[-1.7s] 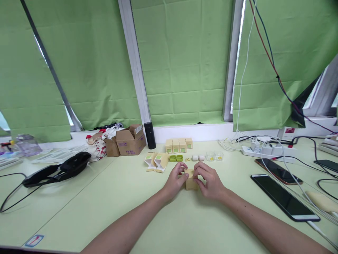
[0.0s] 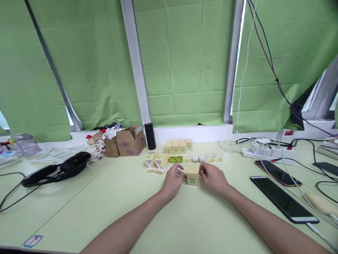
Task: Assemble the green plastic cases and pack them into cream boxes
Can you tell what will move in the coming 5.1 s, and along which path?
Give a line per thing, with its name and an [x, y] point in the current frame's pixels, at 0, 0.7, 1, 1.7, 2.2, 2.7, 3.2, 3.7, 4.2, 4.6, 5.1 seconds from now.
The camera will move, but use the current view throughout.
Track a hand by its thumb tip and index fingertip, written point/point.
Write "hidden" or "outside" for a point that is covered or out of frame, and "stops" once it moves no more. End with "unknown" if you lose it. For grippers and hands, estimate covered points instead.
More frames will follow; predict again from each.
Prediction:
small cream box: [192, 176] [191, 175] [192, 150] [190, 150] stops
green plastic case: [180, 159] [180, 159] [180, 159] [180, 159] [180, 159] [180, 159] [180, 159] [181, 161] [186, 175] [185, 174] [188, 170]
left hand: [182, 175]/[182, 170] [180, 173]/[180, 168] [181, 174]/[181, 169] [178, 176]/[182, 171] [179, 176]/[183, 172] [177, 173]/[181, 170] [177, 164]/[179, 160] [178, 164]/[179, 166] [179, 179]/[183, 179] [182, 176]/[181, 167] [185, 176]/[186, 168]
right hand: [202, 172]/[201, 173] [197, 178]/[191, 166] [196, 151]/[194, 145] [193, 152]/[193, 150] [191, 153]/[192, 150] [195, 151]/[192, 149] [192, 177]/[189, 173] [194, 176]/[190, 172] [196, 177]/[192, 174] [193, 180]/[190, 171] [193, 177]/[189, 168]

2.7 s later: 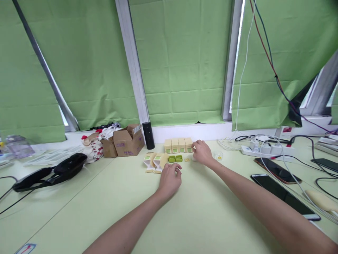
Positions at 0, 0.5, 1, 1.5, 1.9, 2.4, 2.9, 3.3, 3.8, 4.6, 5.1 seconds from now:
green plastic case: [179, 158] [180, 158] [181, 161] [186, 175] [186, 174] [188, 171] [190, 169] stops
left hand: [177, 174]/[182, 170] [177, 164]/[178, 159] [178, 164]/[179, 165] [180, 180]/[183, 180] [183, 177]/[181, 167] [186, 177]/[186, 168] [186, 175]/[187, 165] [186, 174]/[187, 165] [187, 172]/[185, 165] [185, 166]/[184, 173] [185, 171]/[186, 168]
right hand: [195, 150]/[192, 148] [192, 177]/[190, 173] [194, 177]/[190, 172] [197, 177]/[193, 174] [193, 180]/[190, 171] [193, 177]/[189, 168] [194, 175]/[192, 165] [195, 176]/[194, 161] [197, 175]/[194, 163] stops

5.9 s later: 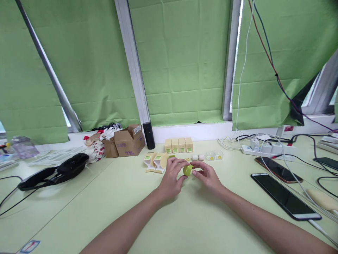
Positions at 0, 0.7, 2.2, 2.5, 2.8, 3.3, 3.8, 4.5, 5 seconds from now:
green plastic case: [187, 170] [178, 161] [183, 163] [183, 164] [184, 165] [187, 167] [188, 170] stops
small gold metal clip: hidden [189, 159] [195, 166] [194, 165] [194, 166] [191, 167] [190, 170] stops
left hand: [185, 176]/[191, 166] [180, 165]/[176, 156] [184, 168]/[180, 158] [184, 169]/[180, 159] [185, 170]/[181, 160] [188, 174]/[185, 162] [188, 177]/[188, 165] stops
right hand: [192, 170]/[190, 165] [194, 166]/[188, 162] [195, 162]/[197, 168] [195, 163]/[195, 167] [193, 166]/[193, 163] [195, 168]/[191, 169] [195, 169]/[191, 170] stops

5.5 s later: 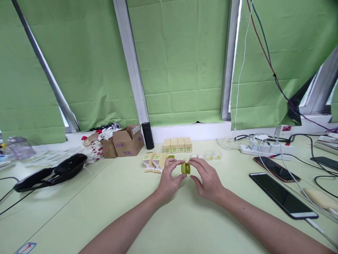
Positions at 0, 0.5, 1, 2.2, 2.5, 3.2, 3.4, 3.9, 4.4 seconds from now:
left hand: [185, 174]/[185, 162] [182, 169]/[183, 164] [183, 170]/[184, 173] [183, 169]/[184, 173] [183, 169]/[183, 173] [177, 166]/[178, 167] [181, 170]/[181, 164] [184, 174]/[187, 164] [184, 175]/[186, 165]
right hand: [193, 174]/[187, 163] [194, 172]/[189, 161] [193, 175]/[187, 165] [193, 174]/[188, 164] [193, 174]/[188, 163] [195, 173]/[189, 162] [195, 174]/[188, 162] [193, 174]/[187, 167] [193, 173]/[185, 170]

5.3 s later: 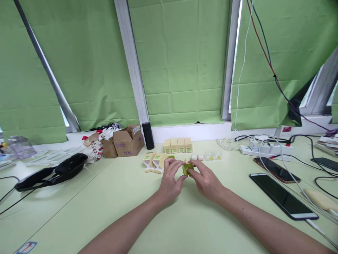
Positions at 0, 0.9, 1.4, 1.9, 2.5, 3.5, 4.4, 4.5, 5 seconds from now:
green plastic case: [187, 169] [189, 167] [189, 169] [189, 168] [188, 169] [180, 165] stops
small gold metal clip: hidden [189, 167] [186, 173] [185, 166] [185, 168] hidden hidden hidden hidden
small white block: [200, 157] [200, 157] [200, 157] [200, 157] [200, 157] [199, 157] [193, 163] [192, 164] [194, 166]
left hand: [185, 174]/[187, 164] [185, 171]/[186, 163] [184, 170]/[186, 167] [183, 167]/[184, 167] [186, 176]/[188, 162] [182, 173]/[176, 161] stops
right hand: [195, 174]/[185, 171] [193, 172]/[189, 164] [195, 168]/[190, 163] [192, 174]/[189, 164] [190, 175]/[188, 165] [201, 158]/[198, 157] [195, 162]/[192, 160] [194, 163]/[191, 161] [191, 172]/[192, 164]

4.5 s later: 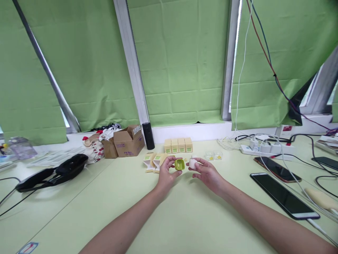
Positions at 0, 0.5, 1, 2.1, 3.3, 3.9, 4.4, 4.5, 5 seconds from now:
green plastic case: [180, 164] [180, 165] [179, 166] [185, 169] [188, 170] [186, 166] stops
small white block: [193, 164] [195, 166] [193, 165] [191, 169] [191, 169] [190, 168] [189, 169] stops
left hand: [182, 172]/[177, 160] [182, 173]/[177, 161] [180, 173]/[177, 161] [187, 176]/[186, 165] [188, 176]/[187, 165] [185, 172]/[187, 160] [189, 169]/[189, 161] stops
right hand: [194, 163]/[192, 161] [191, 172]/[192, 164] [193, 170]/[191, 163] [190, 167]/[188, 171] [190, 167]/[187, 166] [189, 168]/[190, 169] [191, 174]/[185, 164] stops

